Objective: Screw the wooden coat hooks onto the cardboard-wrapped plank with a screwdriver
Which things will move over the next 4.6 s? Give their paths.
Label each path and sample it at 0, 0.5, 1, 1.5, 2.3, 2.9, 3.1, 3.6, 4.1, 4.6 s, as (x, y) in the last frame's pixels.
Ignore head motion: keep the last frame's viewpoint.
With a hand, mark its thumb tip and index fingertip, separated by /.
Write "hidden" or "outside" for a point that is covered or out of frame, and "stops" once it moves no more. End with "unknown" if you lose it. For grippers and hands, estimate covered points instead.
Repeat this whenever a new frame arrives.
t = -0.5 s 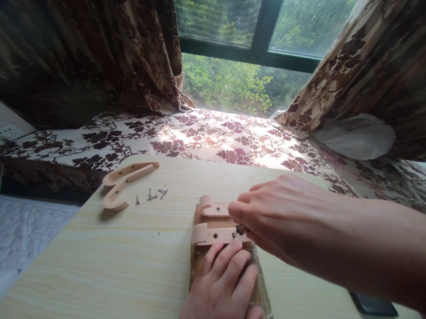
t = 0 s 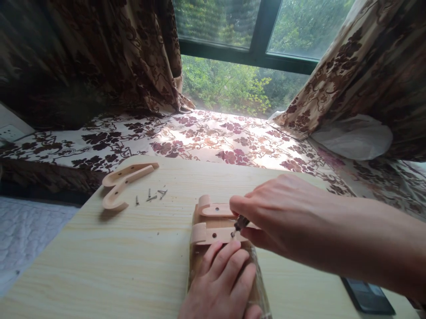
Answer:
left hand: (262, 299)/(254, 268) (246, 270)/(252, 267) (247, 273)/(251, 268) (246, 273)/(251, 270) (247, 274)/(252, 269) (248, 275)/(253, 268) (247, 274)/(252, 268) (246, 272)/(252, 269) (245, 271)/(250, 269) (247, 279)/(252, 268)

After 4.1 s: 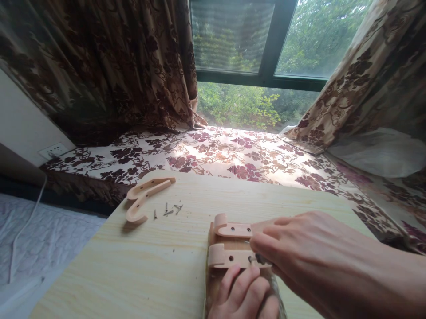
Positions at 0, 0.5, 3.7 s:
left hand: (269, 302)/(274, 301) (272, 312)/(275, 300) (267, 302)/(277, 295)
right hand: (281, 262)/(276, 272) (281, 249)/(277, 262) (268, 252)/(275, 268)

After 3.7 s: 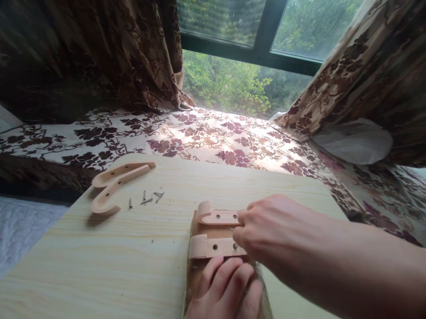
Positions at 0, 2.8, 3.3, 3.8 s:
small metal screw: (235, 246) hidden (239, 248) (245, 253)
left hand: (250, 293)/(260, 283) outside/(263, 287) outside/(264, 286) outside/(266, 291)

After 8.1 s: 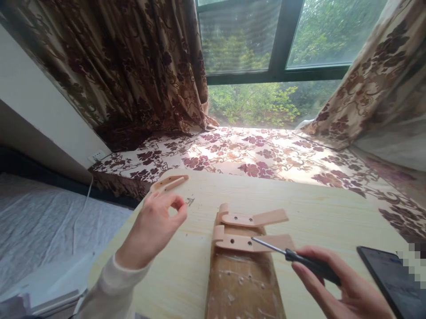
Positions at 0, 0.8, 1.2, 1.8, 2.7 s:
black-handled screwdriver: (298, 259) (294, 258) (297, 259) (285, 259) (271, 251)
small metal screw: (186, 205) hidden hidden hidden (233, 239)
left hand: (183, 205)/(181, 211) (236, 233)/(232, 247) (239, 233)/(236, 246) (236, 233)/(234, 245) (221, 248)/(220, 222)
right hand: (297, 268)/(298, 257) (294, 267)/(293, 259) (298, 268)/(296, 259) (286, 267)/(280, 261) (273, 260)/(266, 252)

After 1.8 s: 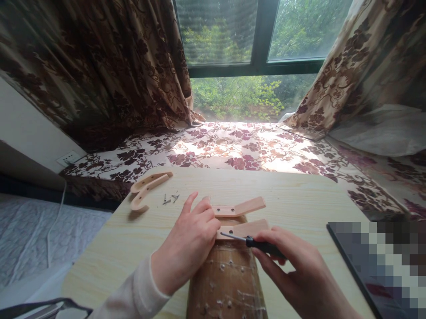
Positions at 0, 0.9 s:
black-handled screwdriver: (258, 245) (247, 239)
left hand: (217, 227)/(215, 238) (202, 242)/(201, 217)
right hand: (260, 252)/(254, 247) (248, 247)/(241, 241)

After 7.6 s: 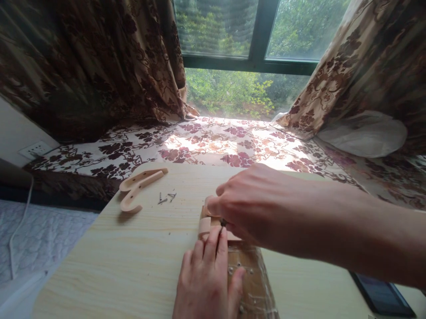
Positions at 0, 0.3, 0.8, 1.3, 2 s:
black-handled screwdriver: (224, 222) (226, 219) (229, 215) (223, 219) (225, 222)
right hand: (230, 217)/(241, 229) (232, 217)/(240, 229) (239, 212)/(248, 219) (233, 219)/(235, 227) (232, 217)/(243, 228)

